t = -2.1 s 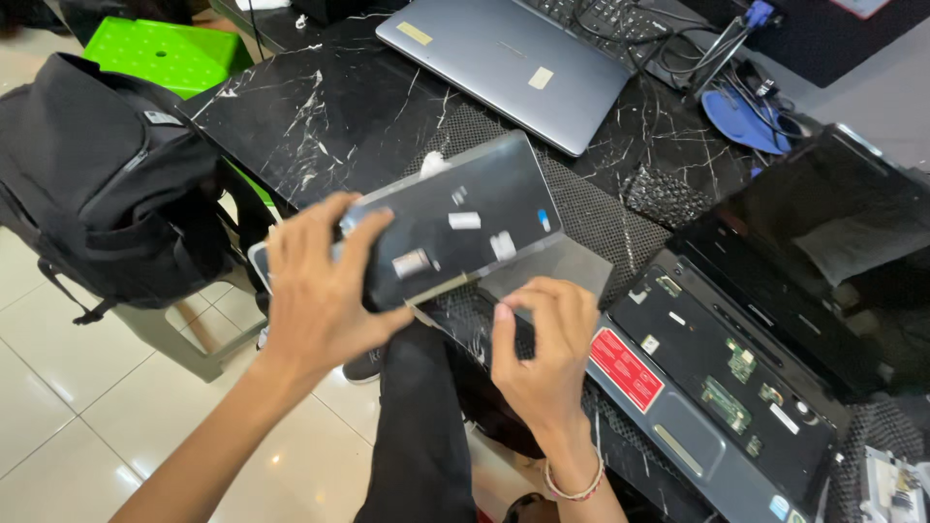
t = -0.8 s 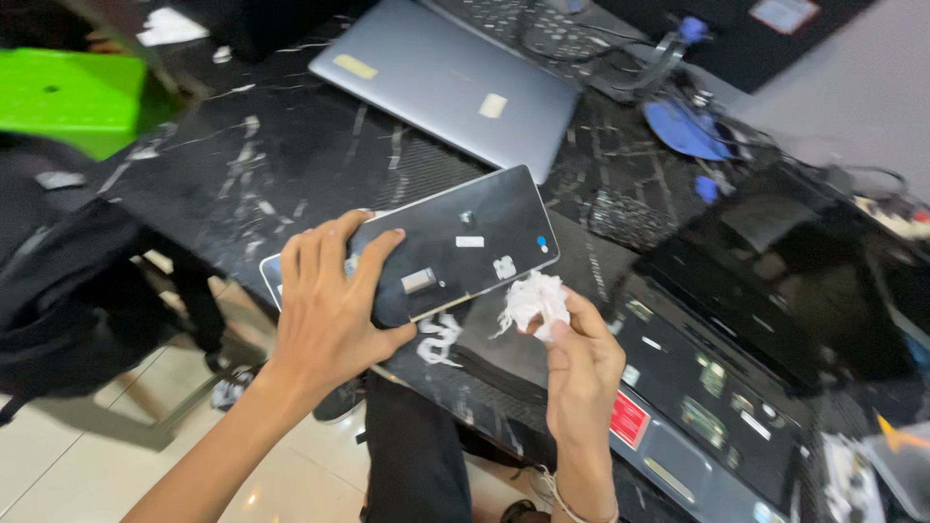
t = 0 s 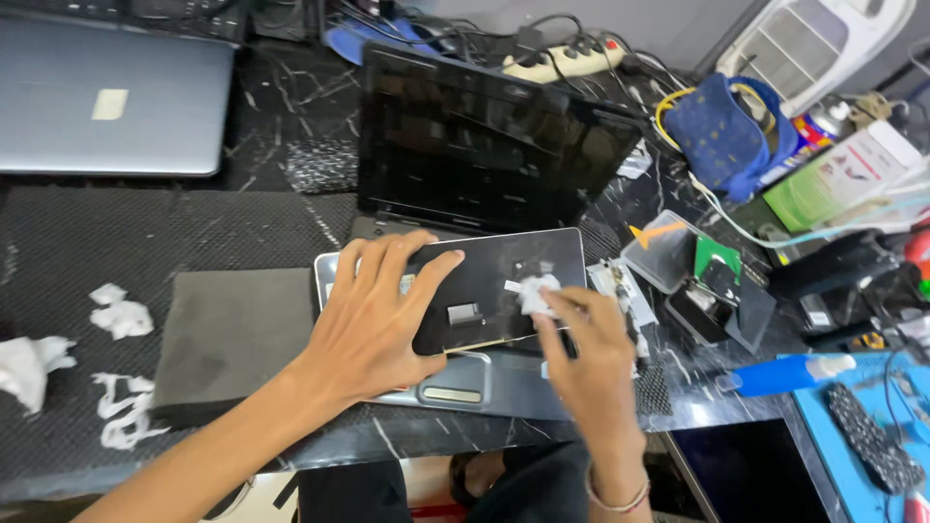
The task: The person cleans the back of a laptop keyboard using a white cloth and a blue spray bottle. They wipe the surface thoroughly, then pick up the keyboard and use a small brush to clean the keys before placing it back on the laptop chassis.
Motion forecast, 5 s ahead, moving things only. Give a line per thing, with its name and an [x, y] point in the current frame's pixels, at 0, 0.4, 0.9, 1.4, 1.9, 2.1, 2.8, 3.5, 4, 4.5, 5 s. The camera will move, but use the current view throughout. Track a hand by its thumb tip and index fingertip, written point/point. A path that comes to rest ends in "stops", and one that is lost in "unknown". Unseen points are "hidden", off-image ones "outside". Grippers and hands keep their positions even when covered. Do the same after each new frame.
black laptop keyboard: [453, 295] [498, 295] [506, 292] [523, 284] [509, 284] [505, 284] [529, 295] [505, 277] [526, 276] [531, 261] [555, 267]
crumpled white wiping tissue: [538, 295] [545, 313] [541, 311] [615, 310] [566, 318] [581, 308] [601, 281] [494, 355] [520, 320] [538, 321] [518, 343]
left hand: [442, 351]/[453, 263] [482, 358]/[501, 265] [482, 348]/[516, 265] [498, 348]/[520, 247] [491, 344]/[513, 249] [499, 346]/[513, 251] [517, 292]/[517, 244] [479, 260]/[492, 293] [503, 272]/[521, 224] [499, 290]/[533, 268] [515, 303]/[546, 283]
right hand: [537, 326]/[545, 298] [554, 340]/[538, 332] [549, 335]/[537, 329] [600, 321]/[617, 310] [568, 333]/[565, 321] [584, 316]/[585, 310] [605, 291]/[607, 277] [510, 361]/[491, 368] [525, 328]/[522, 325] [545, 325]/[546, 323] [525, 350]/[522, 344]

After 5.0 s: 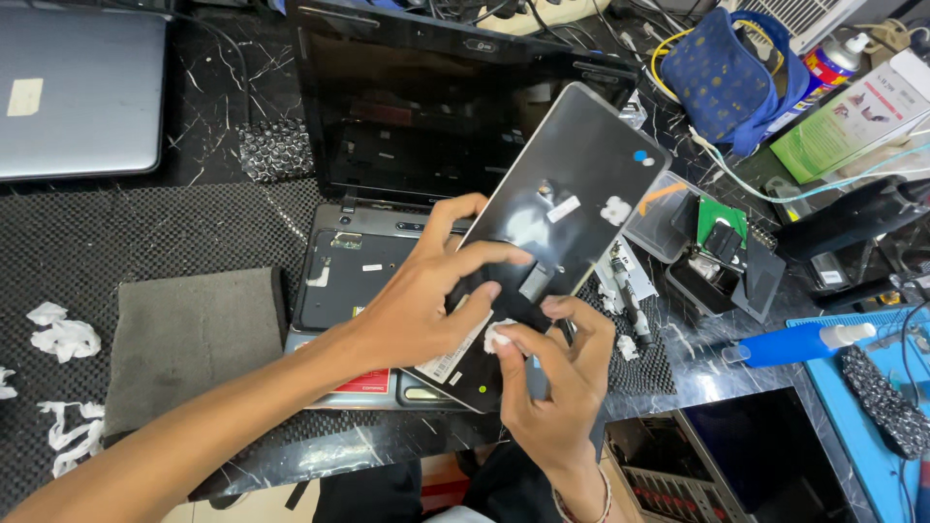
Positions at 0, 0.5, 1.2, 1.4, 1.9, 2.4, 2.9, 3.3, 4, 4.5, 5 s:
black laptop keyboard: [535, 250] [515, 290] [515, 277] [511, 271] [515, 267] [528, 237] [538, 248] [537, 258] [538, 255] [589, 261] [570, 282]
crumpled white wiping tissue: [498, 337] [517, 346] [482, 361] [480, 362] [475, 375] [541, 348] [486, 370] [507, 376] [534, 366] [514, 371] [525, 316]
left hand: [492, 294]/[525, 270] [490, 315]/[526, 302] [485, 314]/[526, 260] [484, 309]/[525, 250] [484, 309]/[526, 246] [488, 301]/[525, 223] [503, 321]/[537, 237] [508, 323]/[538, 252] [477, 325]/[538, 242] [501, 334]/[528, 229] [501, 293]/[525, 241]
right hand: [507, 345]/[503, 338] [526, 354]/[520, 351] [497, 365]/[480, 373] [490, 367]/[477, 375] [483, 383]/[469, 389] [546, 359]/[539, 351] [460, 391]/[464, 401] [515, 381]/[507, 375] [544, 369]/[532, 373] [516, 378]/[509, 380] [524, 321]/[518, 331]

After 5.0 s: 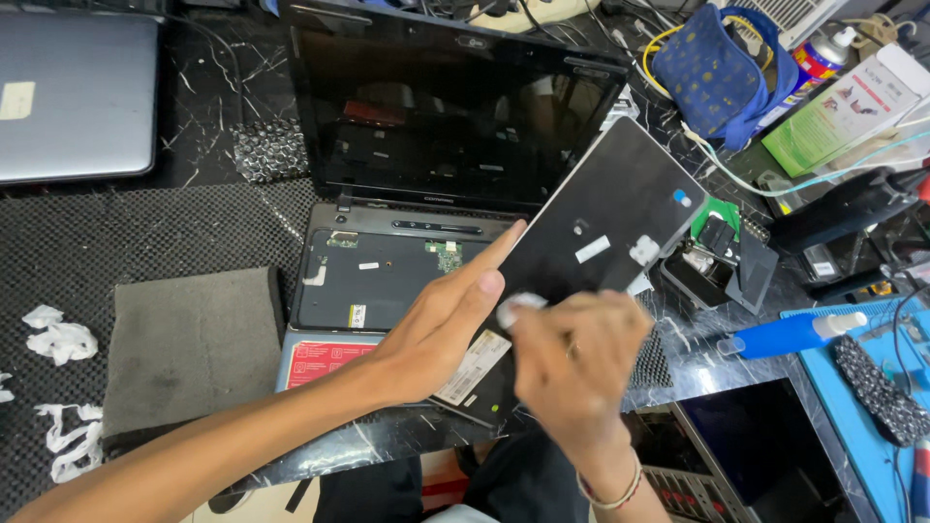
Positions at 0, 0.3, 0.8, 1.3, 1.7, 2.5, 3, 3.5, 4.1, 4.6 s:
black laptop keyboard: [562, 273] [555, 293] [534, 329] [539, 329] [539, 340] [532, 346] [530, 348] [535, 340] stops
crumpled white wiping tissue: [519, 308] [490, 316] [538, 288] [501, 326] [594, 271] [484, 349] [526, 307] [530, 301] [559, 274] [635, 251]
left hand: [495, 284]/[518, 234] [486, 272]/[520, 240] [495, 280]/[525, 267] [502, 296]/[527, 269] [508, 347]/[537, 275] [503, 293]/[532, 281] [499, 289]/[525, 278] [501, 295]/[525, 273] [501, 306]/[528, 276] [514, 350]/[543, 283]
right hand: [518, 312]/[512, 323] [484, 319]/[490, 338] [545, 288]/[537, 289] [507, 327]/[505, 347] [600, 274]/[597, 274] [484, 365]/[481, 375] [534, 310]/[528, 313] [537, 307]/[548, 336] [561, 279]/[564, 285] [641, 254]/[642, 249]

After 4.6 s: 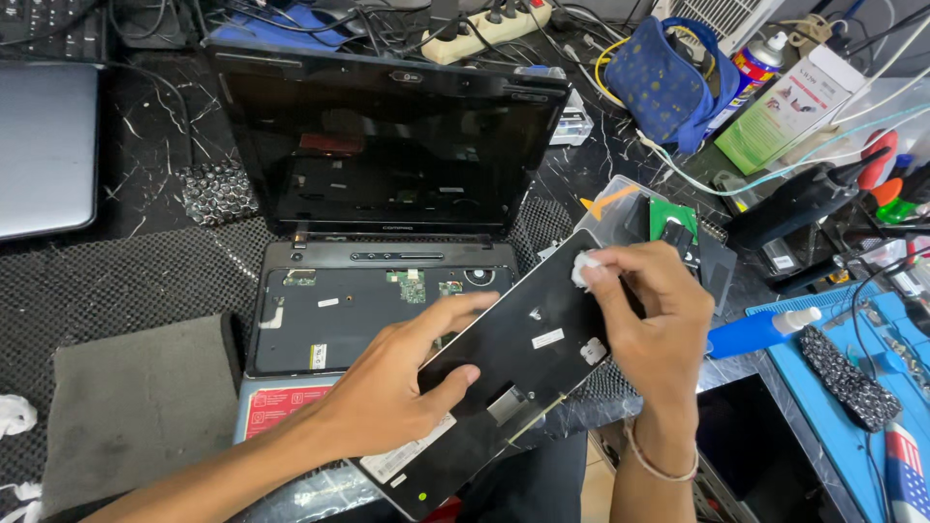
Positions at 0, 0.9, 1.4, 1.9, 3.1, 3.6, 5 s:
black laptop keyboard: [497, 373] [439, 426] [430, 408] [435, 405] [454, 408] [469, 395] [447, 382]
crumpled white wiping tissue: [586, 269] [459, 289] [529, 302] [515, 343] [506, 304] [556, 273] [402, 500]
left hand: [473, 380]/[498, 308] [473, 386]/[486, 398] [461, 353]/[480, 365] [456, 342]/[492, 341] [454, 367]/[482, 255] [435, 386]/[493, 285] [413, 341]/[484, 316]
right hand: [592, 272]/[592, 267] [462, 295]/[459, 297] [529, 311]/[526, 311] [527, 351]/[513, 358] [501, 310]/[504, 300] [554, 271]/[557, 270] [415, 481]/[409, 509]

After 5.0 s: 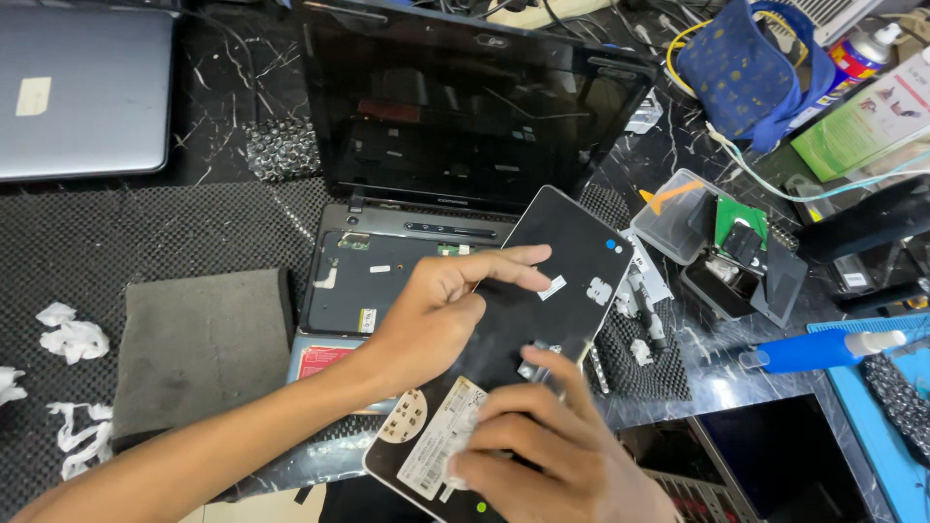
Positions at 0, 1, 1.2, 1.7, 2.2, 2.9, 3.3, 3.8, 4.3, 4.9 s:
black laptop keyboard: [503, 360] [503, 341] [501, 339] [506, 325] [528, 327] [531, 254] [544, 215] [532, 224] [526, 229] [550, 246]
crumpled white wiping tissue: [456, 471] [522, 387] [504, 410] [512, 381] [563, 344] [543, 350] [530, 331] [550, 305] [529, 346] [578, 333]
left hand: [471, 316]/[549, 298] [465, 303]/[532, 300] [464, 305]/[528, 298] [461, 302]/[529, 287] [489, 315]/[548, 344] [527, 285]/[545, 278] [537, 254]/[552, 242] [530, 266]/[556, 265] [520, 278]/[541, 255] [559, 349]/[580, 329]
right hand: [471, 454]/[462, 480] [537, 396]/[526, 406] [518, 413]/[502, 422] [515, 383]/[505, 394] [573, 353]/[581, 349] [544, 365]/[550, 360] [532, 338]/[530, 340] [555, 314]/[553, 315] [533, 354]/[534, 355] [586, 340]/[590, 336]

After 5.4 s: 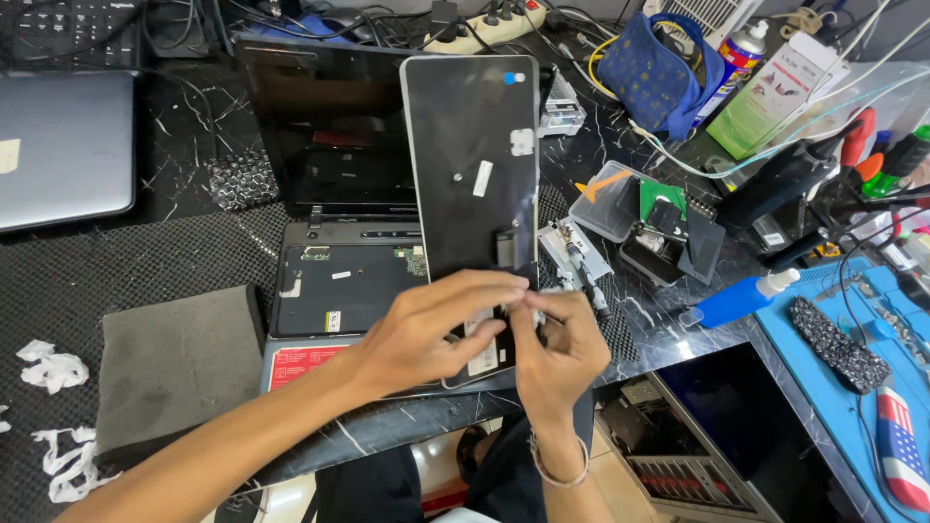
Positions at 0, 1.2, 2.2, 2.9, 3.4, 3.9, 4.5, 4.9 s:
black laptop keyboard: [475, 221] [476, 206] [483, 202] [491, 216] [528, 257] [517, 307] [511, 312] [510, 319]
crumpled white wiping tissue: [535, 312] [532, 337] [525, 356] [538, 349] [561, 358] [588, 353] [529, 359] [523, 356]
left hand: [503, 331]/[523, 301] [489, 315]/[489, 250] [484, 307]/[472, 221] [475, 319]/[492, 247] [522, 352]/[541, 323] [482, 380]/[527, 348] [478, 370]/[509, 336] [510, 378]/[511, 327]
right hand: [521, 303]/[527, 305] [529, 339]/[547, 320] [521, 359]/[545, 342] [540, 354]/[553, 343] [565, 366]/[564, 354] [593, 360]/[592, 354] [553, 366]/[545, 361] [542, 361]/[541, 358]

